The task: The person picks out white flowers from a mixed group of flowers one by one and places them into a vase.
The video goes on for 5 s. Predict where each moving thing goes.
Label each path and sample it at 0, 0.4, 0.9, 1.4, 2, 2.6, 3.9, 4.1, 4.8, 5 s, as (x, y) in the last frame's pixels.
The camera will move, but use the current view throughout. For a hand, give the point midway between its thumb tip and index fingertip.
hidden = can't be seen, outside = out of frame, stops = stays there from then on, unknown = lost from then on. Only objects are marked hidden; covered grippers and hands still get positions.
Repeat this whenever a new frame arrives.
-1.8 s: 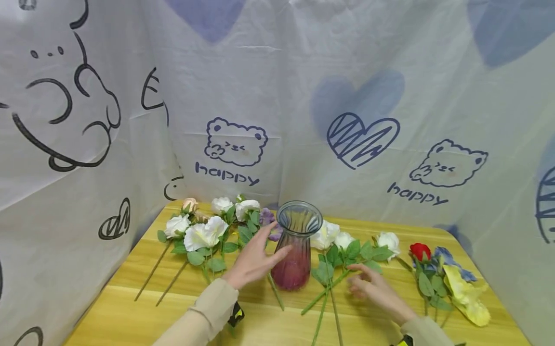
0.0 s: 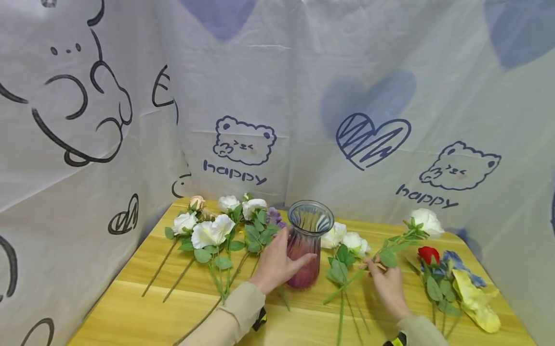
white rose with leafy stem: (395, 246) (401, 224) (401, 184) (412, 131) (370, 118) (302, 184) (307, 191) stops
right hand: (363, 257) (368, 237) (370, 202) (373, 157) (338, 157) (309, 201) (348, 247) (350, 259) (343, 280) (342, 281)

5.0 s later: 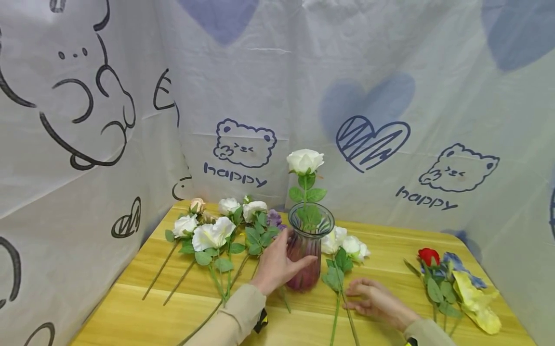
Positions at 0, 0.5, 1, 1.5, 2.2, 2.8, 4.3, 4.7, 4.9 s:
white iris with thin stem: (334, 246) (334, 246) (335, 246) (336, 245) (345, 233) (369, 187) (355, 157) (347, 169) (348, 186)
right hand: (343, 282) (340, 276) (331, 268) (331, 263) (338, 252) (354, 213) (338, 184) (332, 194) (332, 202)

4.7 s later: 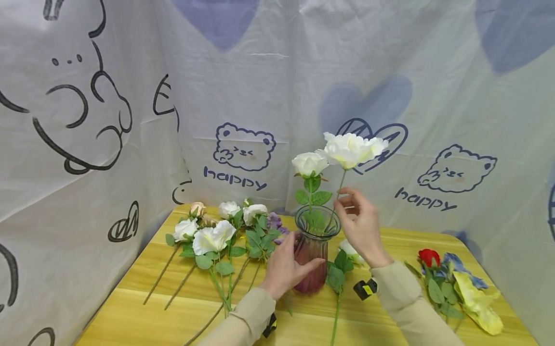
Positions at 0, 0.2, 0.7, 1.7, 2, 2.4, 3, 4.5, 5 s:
white iris with thin stem: (346, 170) (347, 187) (344, 215) stops
white iris with thin stem: (215, 245) (215, 245) (215, 245) (215, 245) (215, 245) (215, 245) (215, 246) (229, 231) (228, 219)
left hand: (310, 241) (310, 241) (310, 242) (256, 263) (233, 276) (227, 277) (228, 278) (228, 263) (229, 247)
right hand: (332, 195) (332, 204) (342, 227) (298, 283) (274, 289) (264, 291) (262, 291) (271, 289) (291, 279)

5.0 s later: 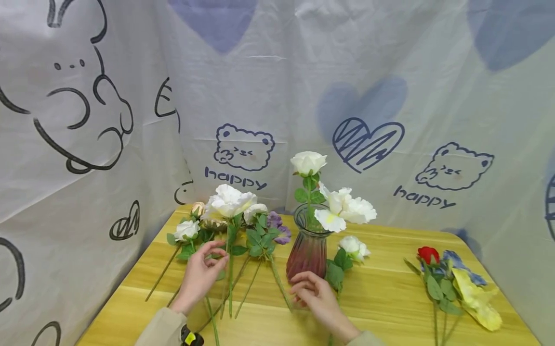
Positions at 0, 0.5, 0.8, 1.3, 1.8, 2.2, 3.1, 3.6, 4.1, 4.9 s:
white iris with thin stem: (229, 218) (229, 208) (231, 194) (240, 172) (235, 130) (267, 132) (302, 195) stops
left hand: (229, 246) (234, 233) (240, 220) (255, 197) (259, 162) (282, 164) (293, 203) (275, 223) (258, 234) (206, 252)
right hand: (291, 276) (320, 262) (330, 249) (313, 241) (310, 241) (311, 242) (311, 242) (311, 242) (310, 240) (315, 255)

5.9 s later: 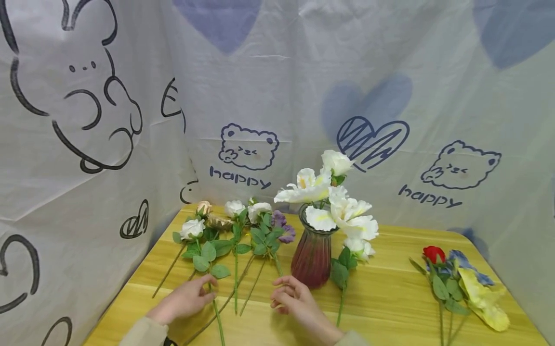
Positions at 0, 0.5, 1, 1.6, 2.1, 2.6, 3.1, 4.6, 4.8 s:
large white rose with leafy stem: (204, 256) (205, 256) (203, 253) (202, 252) (202, 248) (204, 235) (222, 211) (279, 133) (287, 138)
left hand: (221, 286) (222, 290) (218, 280) (207, 267) (212, 265) (213, 253) (231, 233) (297, 172) (300, 178)
right hand: (271, 281) (273, 282) (275, 284) (279, 282) (285, 279) (295, 272) (305, 263) (331, 217) (331, 218)

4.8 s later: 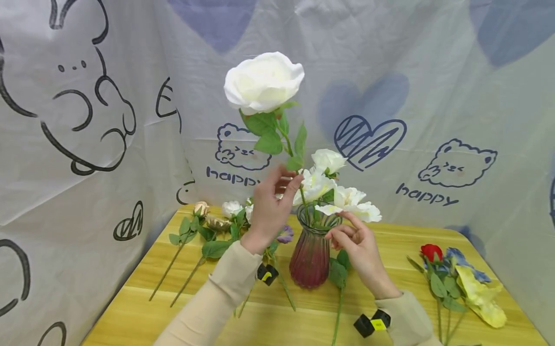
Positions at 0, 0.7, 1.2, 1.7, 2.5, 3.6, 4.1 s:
large white rose with leafy stem: (284, 137) (300, 176) (299, 171) (307, 177) (311, 198) (311, 205) (312, 205)
left hand: (298, 179) (304, 195) (304, 201) (306, 208) (309, 212) (301, 212) (259, 231)
right hand: (329, 217) (329, 216) (328, 217) (329, 222) (329, 224) (327, 233) (321, 252)

